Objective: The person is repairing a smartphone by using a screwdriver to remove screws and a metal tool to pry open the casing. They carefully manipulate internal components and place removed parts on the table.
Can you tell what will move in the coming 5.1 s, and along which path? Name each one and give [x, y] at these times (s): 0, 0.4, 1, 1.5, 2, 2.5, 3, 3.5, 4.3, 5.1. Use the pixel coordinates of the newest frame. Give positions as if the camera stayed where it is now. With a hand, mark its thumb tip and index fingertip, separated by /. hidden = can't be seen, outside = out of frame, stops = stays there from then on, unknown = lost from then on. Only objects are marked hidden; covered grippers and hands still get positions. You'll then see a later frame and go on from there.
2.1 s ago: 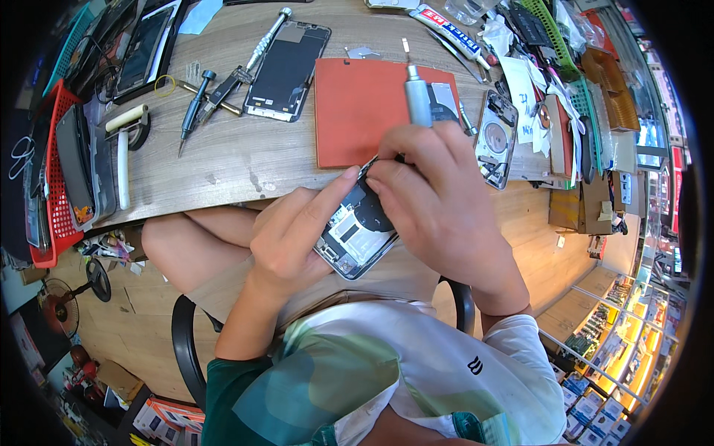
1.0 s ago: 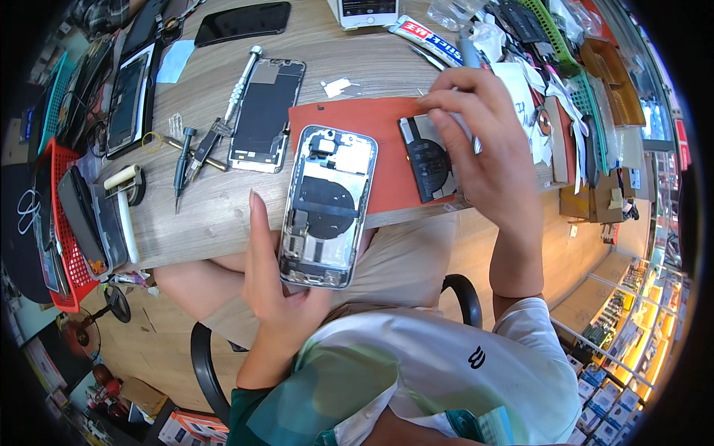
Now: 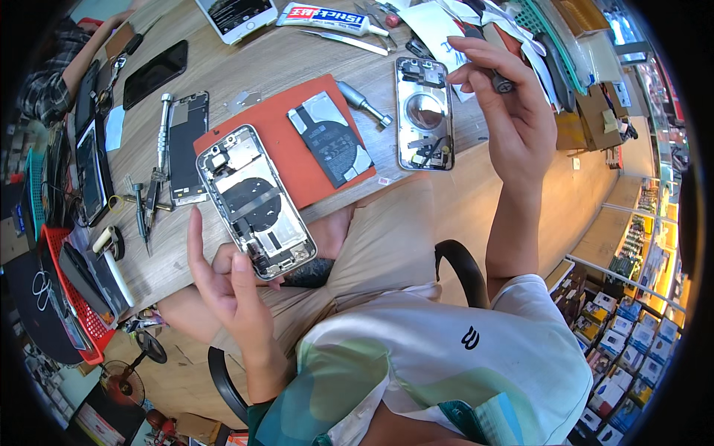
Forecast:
gray precision screwdriver: [482, 54] [546, 57] [486, 95] [460, 86] [472, 84] [456, 87] [481, 76] [471, 78] [408, 132] [384, 239]
left hand: [236, 251]/[193, 214] [207, 310]/[166, 286] [341, 306]/[343, 286] [345, 284]/[347, 267] [346, 283]/[347, 265] [359, 284]/[359, 268] [384, 306]/[388, 286] [284, 312]/[278, 293] [219, 220]/[196, 196] [226, 210]/[203, 191]
right hand: [477, 77]/[466, 56] [523, 106]/[528, 88] [448, 165]/[453, 151] [442, 159]/[448, 150] [474, 151]/[471, 140] [474, 164]/[469, 149] [453, 139]/[452, 129] [451, 137]/[446, 129] [486, 199]/[460, 169] [357, 229]/[352, 228]

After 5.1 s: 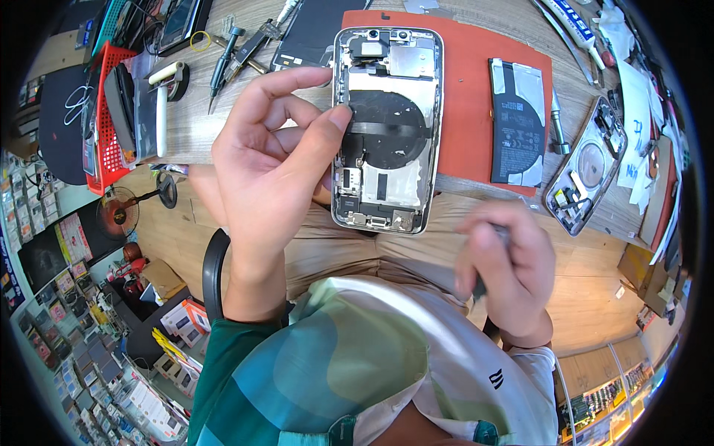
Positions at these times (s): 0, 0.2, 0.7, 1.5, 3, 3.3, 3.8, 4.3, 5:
open phone chassis with black charging coil: [386, 130] [385, 130] [376, 163] [381, 184] [382, 178] [384, 182] [321, 217] [306, 200] [228, 120]
gray precision screwdriver: [488, 262] [461, 220] [420, 269] [410, 286] [416, 284] [412, 285] [396, 290] [525, 283] [647, 215]
left hand: [339, 111]/[321, 72] [337, 116]/[326, 81] [310, 154]/[317, 121] [312, 182]/[308, 151] [317, 176]/[324, 141] [316, 174]/[322, 138] [245, 169]/[344, 147] [231, 155]/[318, 109] [159, 103]/[217, 42]
right hand: [470, 232]/[463, 225] [428, 219]/[423, 216] [377, 264]/[385, 255] [371, 279]/[377, 273] [374, 278]/[381, 274] [372, 277]/[378, 273] [361, 295]/[370, 294] [576, 243]/[534, 224] [663, 205]/[669, 175]

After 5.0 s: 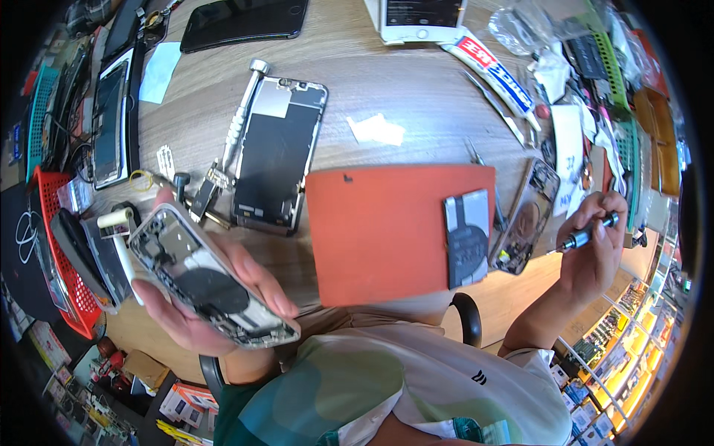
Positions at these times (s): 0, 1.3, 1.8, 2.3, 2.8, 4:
open phone chassis with black charging coil: [209, 279] [259, 260] [262, 262] stops
gray precision screwdriver: [582, 236] [487, 211] [483, 209] [478, 211] [479, 215] [475, 217]
left hand: [135, 279]/[162, 190] [161, 240]/[251, 162] [158, 243]/[277, 184] [154, 246]/[287, 200] [158, 244]/[283, 192] [158, 242]/[278, 180]
right hand: [596, 227]/[603, 195] [506, 193]/[518, 176] [498, 192]/[515, 172] [491, 193]/[511, 173] [489, 197]/[512, 177] [488, 201]/[509, 181]

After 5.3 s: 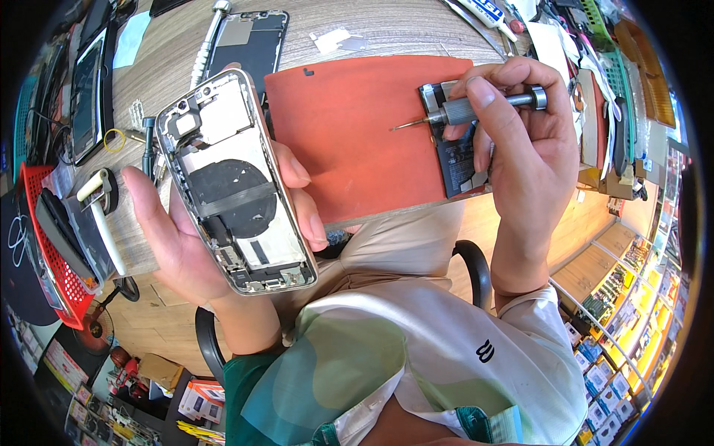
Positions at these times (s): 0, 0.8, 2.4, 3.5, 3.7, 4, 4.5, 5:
open phone chassis with black charging coil: [233, 187] [382, 276] [424, 154] [508, 122] [503, 126] [367, 175] [254, 208] [353, 279]
gray precision screwdriver: [467, 109] [558, 197] [508, 258] [551, 256] [546, 264] [465, 277] [393, 323] hidden
left hand: [124, 174]/[245, 101] [239, 145]/[419, 128] [287, 35]/[431, 43] [237, 43]/outside [253, 137]/outside [337, 266]/[339, 289] [261, 269]/[236, 267] [295, 308]/[297, 294]
right hand: [479, 84]/[491, 68] [626, 181]/[637, 119] [489, 187]/[471, 194] [554, 185]/[539, 188] [547, 191]/[532, 193] [408, 271]/[407, 256] [345, 323]/[353, 295] [436, 151]/[429, 137]

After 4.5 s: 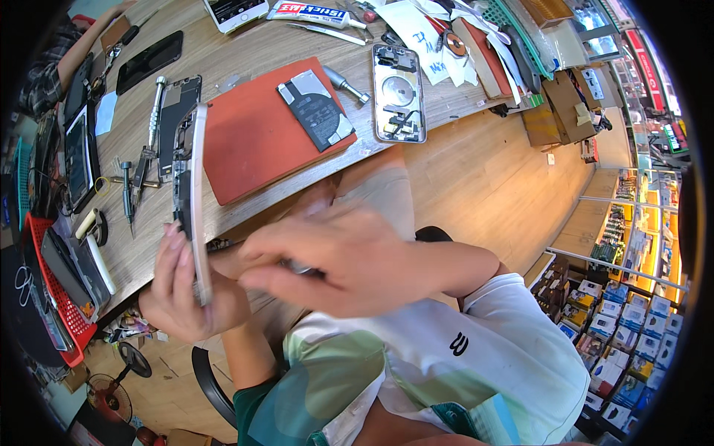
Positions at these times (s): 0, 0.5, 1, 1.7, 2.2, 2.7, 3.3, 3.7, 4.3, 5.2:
open phone chassis with black charging coil: [192, 201] [268, 239] [264, 220] [265, 215] [264, 213] [254, 214] [256, 214] [256, 214] [259, 213] [253, 217]
gray precision screwdriver: [306, 268] hidden hidden [277, 140] hidden hidden hidden hidden [307, 81] [265, 192]
left hand: [204, 251]/[184, 245] [230, 275]/[230, 263] [236, 252]/[238, 236] [224, 237]/[232, 225] [221, 235]/[230, 220] [224, 242]/[231, 228] [223, 232]/[230, 219] [226, 238]/[230, 225] [220, 241]/[233, 223] [228, 246]/[235, 228]
right hand: [258, 268]/[261, 244] [302, 126]/[291, 118] [319, 131]/[302, 117] [273, 168]/[259, 160] [281, 170]/[257, 170] [275, 173]/[257, 168] [282, 163]/[258, 170] [283, 157]/[258, 171] outside/[250, 9] [273, 211]/[267, 168]

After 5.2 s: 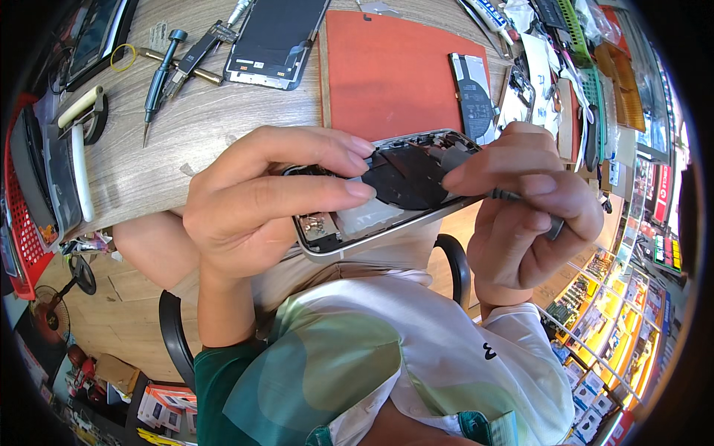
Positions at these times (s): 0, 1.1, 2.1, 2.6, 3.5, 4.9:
gray precision screwdriver: [508, 197] [487, 187] [476, 140] [480, 155] [478, 157] [487, 170]
right hand: [524, 230]/[521, 173] [495, 209]/[494, 165] [543, 126]/[514, 90] [550, 149]/[529, 106] [539, 154]/[523, 109] [531, 173]/[516, 130]

